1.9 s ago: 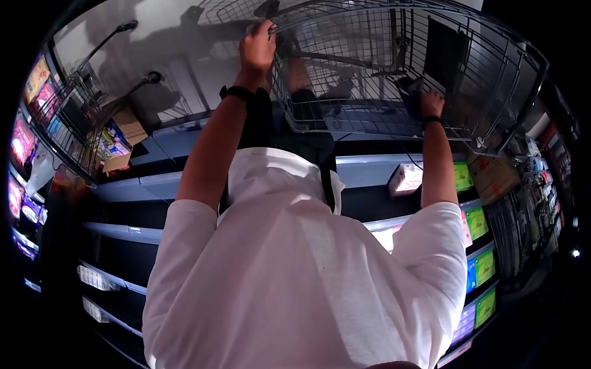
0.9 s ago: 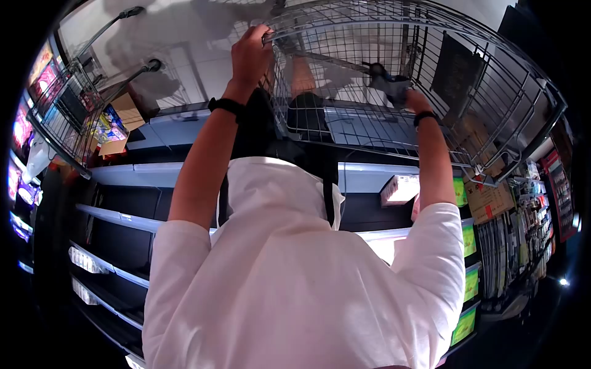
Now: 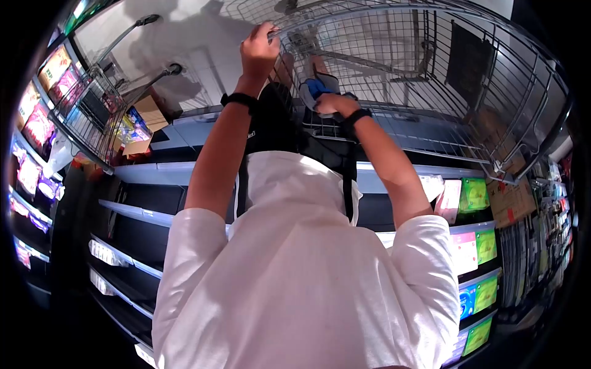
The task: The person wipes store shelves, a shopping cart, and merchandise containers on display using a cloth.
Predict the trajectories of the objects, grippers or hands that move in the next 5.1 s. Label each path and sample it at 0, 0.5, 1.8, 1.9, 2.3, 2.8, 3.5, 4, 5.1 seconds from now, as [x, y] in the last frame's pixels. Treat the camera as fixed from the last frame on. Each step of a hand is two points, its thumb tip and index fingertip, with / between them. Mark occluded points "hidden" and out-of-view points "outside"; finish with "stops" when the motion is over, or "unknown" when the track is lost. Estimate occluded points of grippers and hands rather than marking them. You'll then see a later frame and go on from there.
blue and grey cleaning cloth: [317, 90] [461, 113] [373, 110] [374, 113] [455, 138] [352, 105] [308, 85] [96, 176] [90, 126]
empty wire shopping cart: [411, 78] [419, 82] [424, 62] [425, 57] [399, 75] [370, 66] [304, 75] [104, 184] [104, 184]
left hand: [276, 33]/[274, 27] [277, 32]/[275, 26] [288, 75]/[284, 64] [285, 73]/[279, 68] [276, 88]/[271, 82] [249, 100]/[232, 83] [202, 105]/[204, 79] [111, 175]/[86, 163] [90, 131]/[95, 124]
right hand: [316, 111]/[316, 103] [463, 131]/[466, 127] [379, 133]/[384, 122] [391, 143]/[396, 129] [446, 157]/[455, 148] [367, 123]/[378, 113] [318, 93]/[324, 92] [100, 193]/[102, 185] [67, 127]/[64, 120]

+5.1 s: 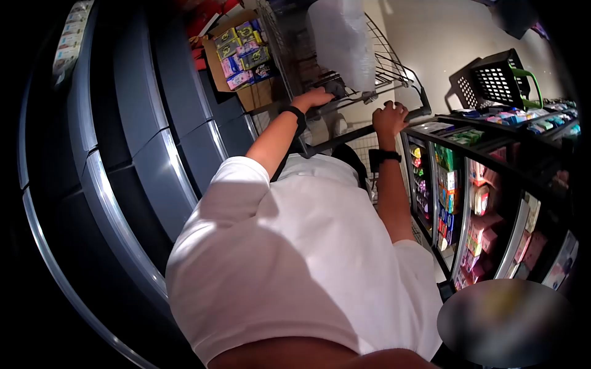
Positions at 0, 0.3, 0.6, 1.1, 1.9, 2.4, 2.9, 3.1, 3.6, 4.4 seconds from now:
blue and grey cleaning cloth: [333, 89] [321, 91] [337, 82] [335, 87] [352, 101] [318, 104] [328, 97] [317, 106] [322, 98] [320, 88]
shopping cart with a clear plastic bag: [337, 69] [336, 71] [332, 70] [328, 68] [339, 60] [339, 60] [328, 65] [329, 60] [334, 61] [329, 60]
left hand: [333, 95]/[329, 93] [320, 98]/[311, 97] [341, 86]/[336, 93] [332, 102]/[332, 100] [340, 106]/[347, 103] [308, 104]/[320, 100] [320, 115]/[330, 109] [300, 114]/[306, 112] [312, 121]/[328, 120] [311, 110]/[322, 112]
right hand: [382, 110]/[387, 104] [388, 111]/[410, 105] [351, 129]/[365, 137] [354, 132]/[363, 137] [360, 127]/[370, 132] [356, 126]/[365, 131] [350, 133]/[360, 137] [347, 137]/[357, 142] [346, 137]/[345, 141] [350, 126]/[351, 130]

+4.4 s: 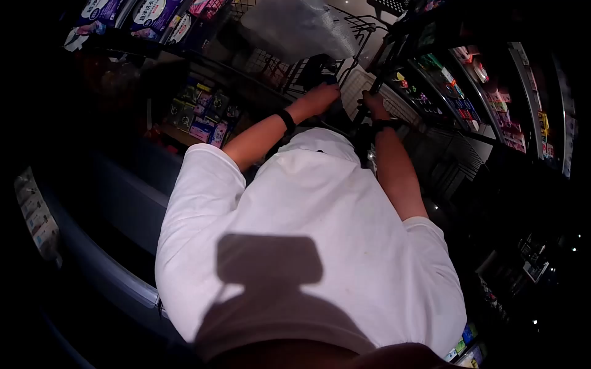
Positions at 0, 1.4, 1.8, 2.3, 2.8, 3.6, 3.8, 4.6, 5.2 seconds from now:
blue and grey cleaning cloth: [321, 76] [412, 192] [430, 196] [447, 214] [448, 194] [472, 235] [479, 235] [490, 215] [491, 216]
empty wire shopping cart: [439, 171] [439, 171] [439, 171] [439, 171] [439, 171] [439, 171] [439, 171] [439, 171] [479, 198]
shopping cart with a clear plastic bag: [291, 55] [316, 45] stops
left hand: [328, 99]/[339, 94] [424, 182]/[423, 169] [438, 175]/[445, 165] [443, 203]/[450, 199] [442, 185]/[443, 182] [476, 224]/[474, 223] [486, 227]/[486, 228] [491, 213]/[496, 208] [481, 224]/[487, 221]
right hand: [361, 91]/[363, 93] [410, 207]/[405, 204] [420, 210]/[414, 207] [452, 225]/[443, 220] [454, 200]/[451, 200] [471, 237]/[470, 236] [475, 241]/[477, 238] [482, 221]/[483, 221] [484, 225]/[485, 221]

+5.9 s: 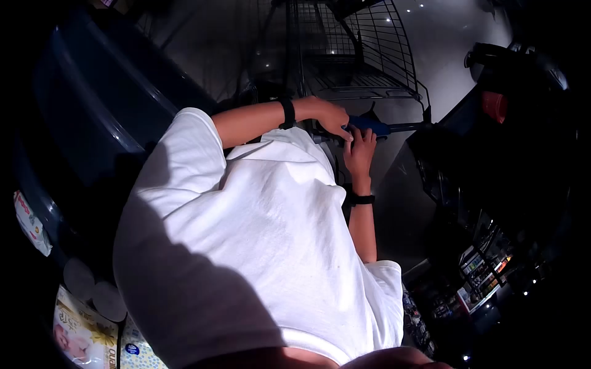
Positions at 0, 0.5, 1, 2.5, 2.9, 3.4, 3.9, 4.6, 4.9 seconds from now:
blue and grey cleaning cloth: [366, 126] [345, 114] [343, 94] [334, 82] [287, 36] outside outside outside outside
empty wire shopping cart: [356, 55] [349, 46] [343, 39] [319, 31] [286, 4] outside outside outside outside
left hand: [351, 140]/[331, 129] [297, 113]/[305, 109] [308, 83]/[311, 71] [301, 96]/[279, 105] [240, 25]/[237, 28] outside outside outside outside
right hand: [349, 136]/[352, 126] [313, 109]/[316, 103] [323, 82]/[328, 89] [334, 72]/[344, 77] [313, 39]/[331, 40] outside outside outside outside

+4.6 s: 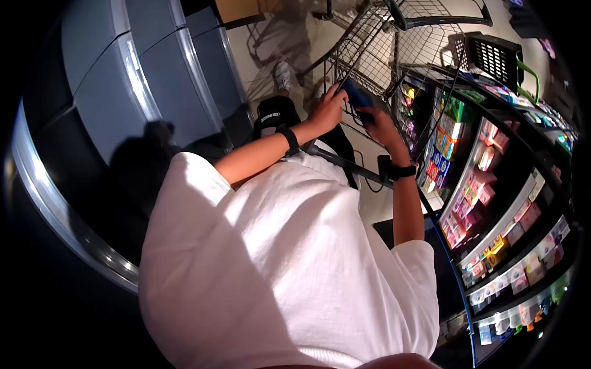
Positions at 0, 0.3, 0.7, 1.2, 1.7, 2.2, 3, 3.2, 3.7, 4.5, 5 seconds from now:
blue and grey cleaning cloth: [357, 99] [398, 140] [322, 105] [201, 166] [180, 179] [173, 214] [30, 219] hidden [45, 225] hidden hidden
empty wire shopping cart: [388, 88] [386, 78] [387, 93] [386, 100] hidden hidden hidden hidden hidden hidden hidden
left hand: [337, 107]/[344, 100] [338, 105]/[348, 97] [313, 111]/[319, 93] [204, 179]/[187, 178] [186, 189]/[175, 196] [183, 218]/[167, 223] [79, 278]/[74, 280] [73, 251]/[68, 253] [79, 257]/[79, 259] [83, 255]/[92, 255] [82, 255]/[94, 255]
right hand: [371, 124]/[363, 111] [402, 141]/[401, 129] [319, 119]/[314, 89] [322, 128]/[300, 107] [190, 178]/[163, 177] [172, 205]/[160, 212] [39, 222]/[35, 231] unknown

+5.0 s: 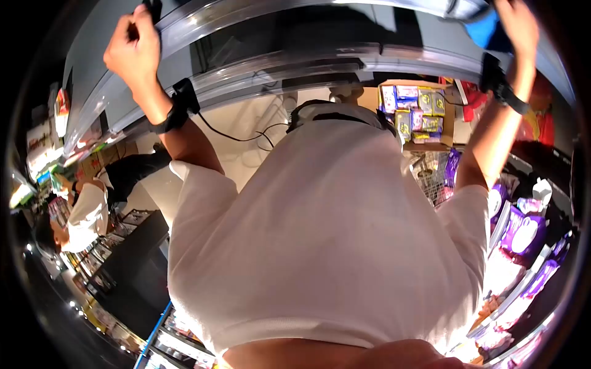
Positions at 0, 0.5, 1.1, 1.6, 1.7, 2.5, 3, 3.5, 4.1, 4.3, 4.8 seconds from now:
blue and grey cleaning cloth: [487, 28] [488, 48] [432, 176] [342, 211] [340, 209] [316, 164] hidden hidden hidden hidden [332, 156]
empty wire shopping cart: hidden hidden [421, 218] [360, 227] [356, 222] [341, 203] [329, 185] [318, 178] [306, 178] [303, 178] [313, 178]
shopping cart with a clear plastic bag: [429, 175] [429, 175] [429, 175] [429, 175] [429, 175] [437, 227] [434, 227] [433, 226] [428, 234] [427, 236] [427, 248]
left hand: [145, 7]/[143, 22] [462, 96]/[484, 78] [431, 170]/[438, 179] [422, 193]/[429, 202] [421, 190]/[426, 198] [423, 182]/[428, 191] [424, 185]/[428, 191] [422, 183]/[428, 190] [420, 191]/[426, 196] [428, 191]/[432, 196] [435, 207]/[434, 209]

